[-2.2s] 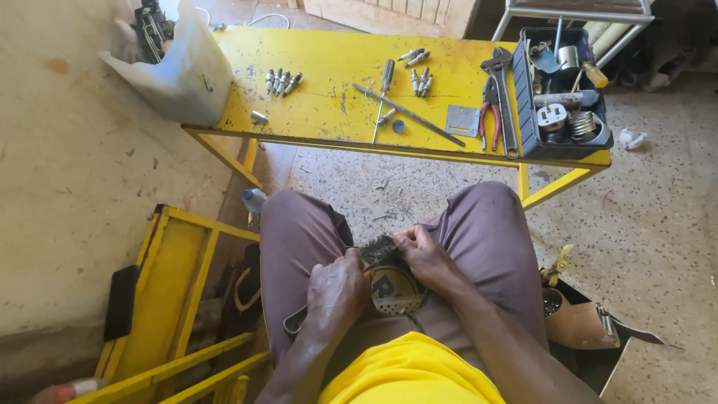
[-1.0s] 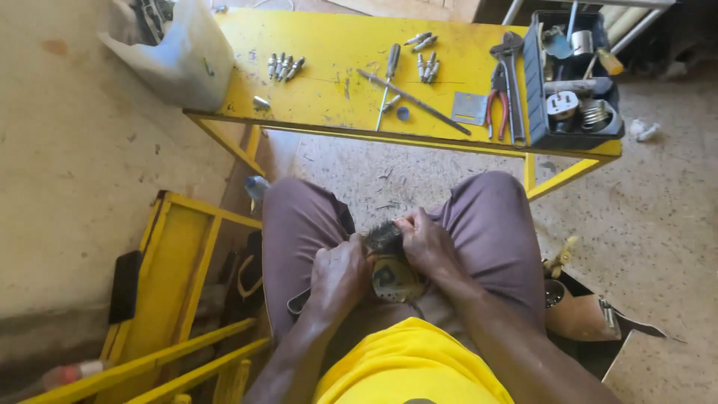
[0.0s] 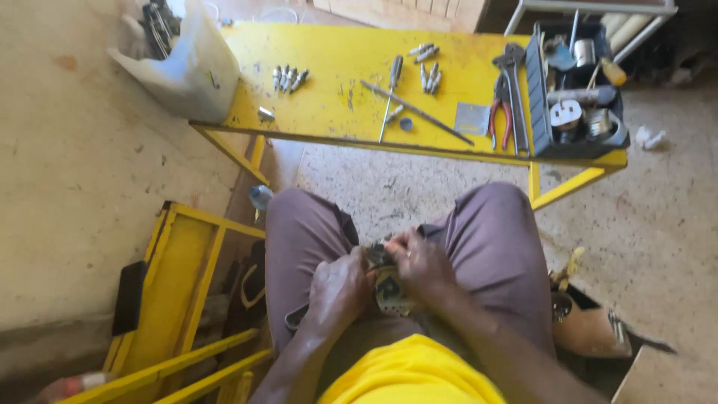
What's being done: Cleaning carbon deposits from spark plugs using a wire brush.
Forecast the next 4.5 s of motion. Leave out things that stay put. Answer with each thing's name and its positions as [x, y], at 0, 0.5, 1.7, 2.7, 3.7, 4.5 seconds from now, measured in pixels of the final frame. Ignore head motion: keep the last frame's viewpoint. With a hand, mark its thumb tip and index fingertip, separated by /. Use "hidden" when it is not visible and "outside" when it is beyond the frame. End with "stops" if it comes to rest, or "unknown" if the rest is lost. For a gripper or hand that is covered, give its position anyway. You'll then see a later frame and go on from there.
spark plug: [387, 241] [404, 219] [396, 227] [411, 225] [387, 237] [411, 223]
right hand: [388, 244]/[393, 248] [410, 221]/[408, 222] [394, 211]/[400, 227] [399, 213]/[401, 218] [372, 224]/[372, 235] [404, 214]/[411, 226]

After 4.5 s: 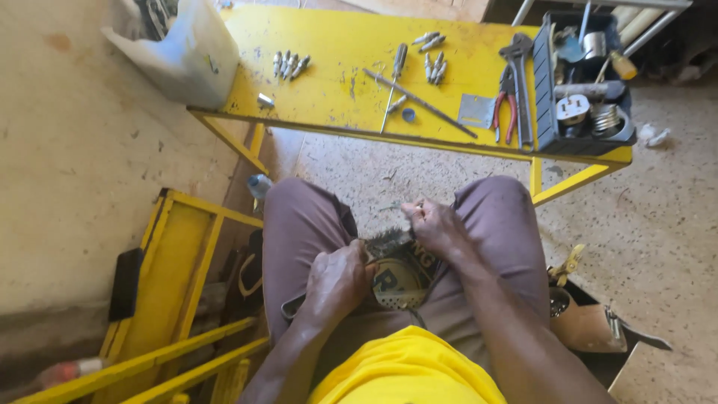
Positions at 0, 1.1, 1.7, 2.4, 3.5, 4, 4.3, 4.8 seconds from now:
spark plug: [413, 215] [413, 216] [417, 212] [406, 215] [405, 232] [401, 229] [386, 232] [379, 238]
right hand: [406, 206]/[412, 218] [417, 199]/[407, 211] [422, 196]/[411, 201] [411, 203]/[400, 209] [406, 231]/[413, 239] [403, 227]/[412, 234] [388, 232]/[394, 239] [384, 240]/[390, 243]

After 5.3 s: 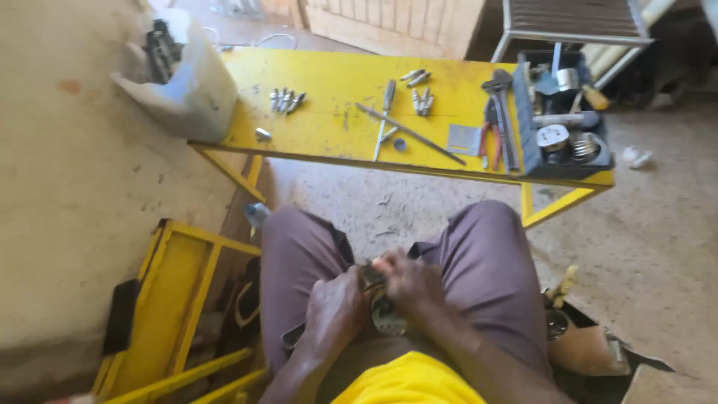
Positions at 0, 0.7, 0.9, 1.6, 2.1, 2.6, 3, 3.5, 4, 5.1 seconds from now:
spark plug: [375, 263] [380, 258] [397, 248] [392, 247] [395, 248] [394, 251] [381, 259] [380, 260] [395, 253] [388, 260]
right hand: [378, 262]/[384, 264] [381, 256]/[387, 265] [401, 246]/[407, 255] [399, 246]/[402, 253] [400, 252]/[403, 253] [394, 252]/[402, 254] [386, 263]/[391, 263] [386, 263]/[388, 267] [395, 251]/[401, 260] [396, 264]/[395, 265]

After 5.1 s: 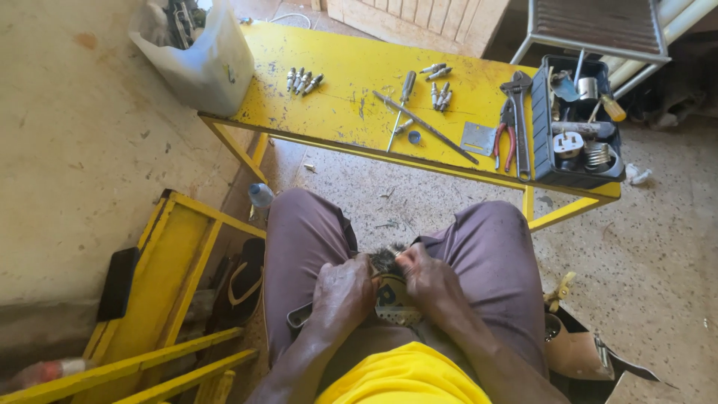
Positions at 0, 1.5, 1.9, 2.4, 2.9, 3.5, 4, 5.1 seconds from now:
spark plug: [396, 254] [392, 254] [394, 248] [391, 251] [415, 252] [422, 243] [398, 186] [330, 80]
right hand: [404, 258]/[402, 259] [394, 258]/[397, 259] [394, 253]/[399, 254] [395, 257]/[398, 258] [421, 246]/[413, 257] [429, 237]/[409, 248] [407, 203]/[405, 194] [334, 87]/[340, 91]

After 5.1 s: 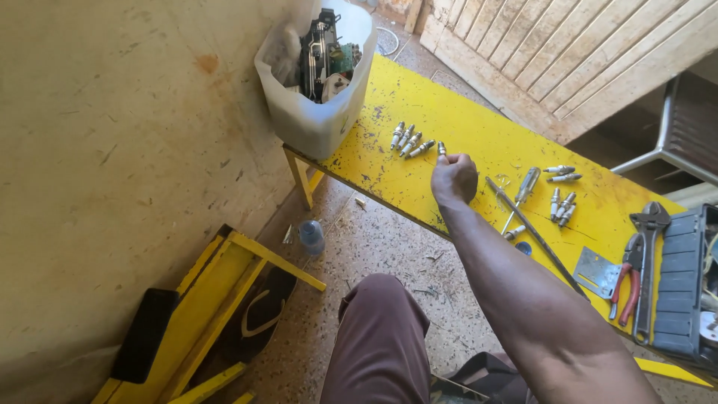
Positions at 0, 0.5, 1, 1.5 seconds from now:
right hand: [441, 159]/[445, 163] [471, 170]/[469, 170] [556, 274]/[554, 270] [513, 244]/[505, 221]

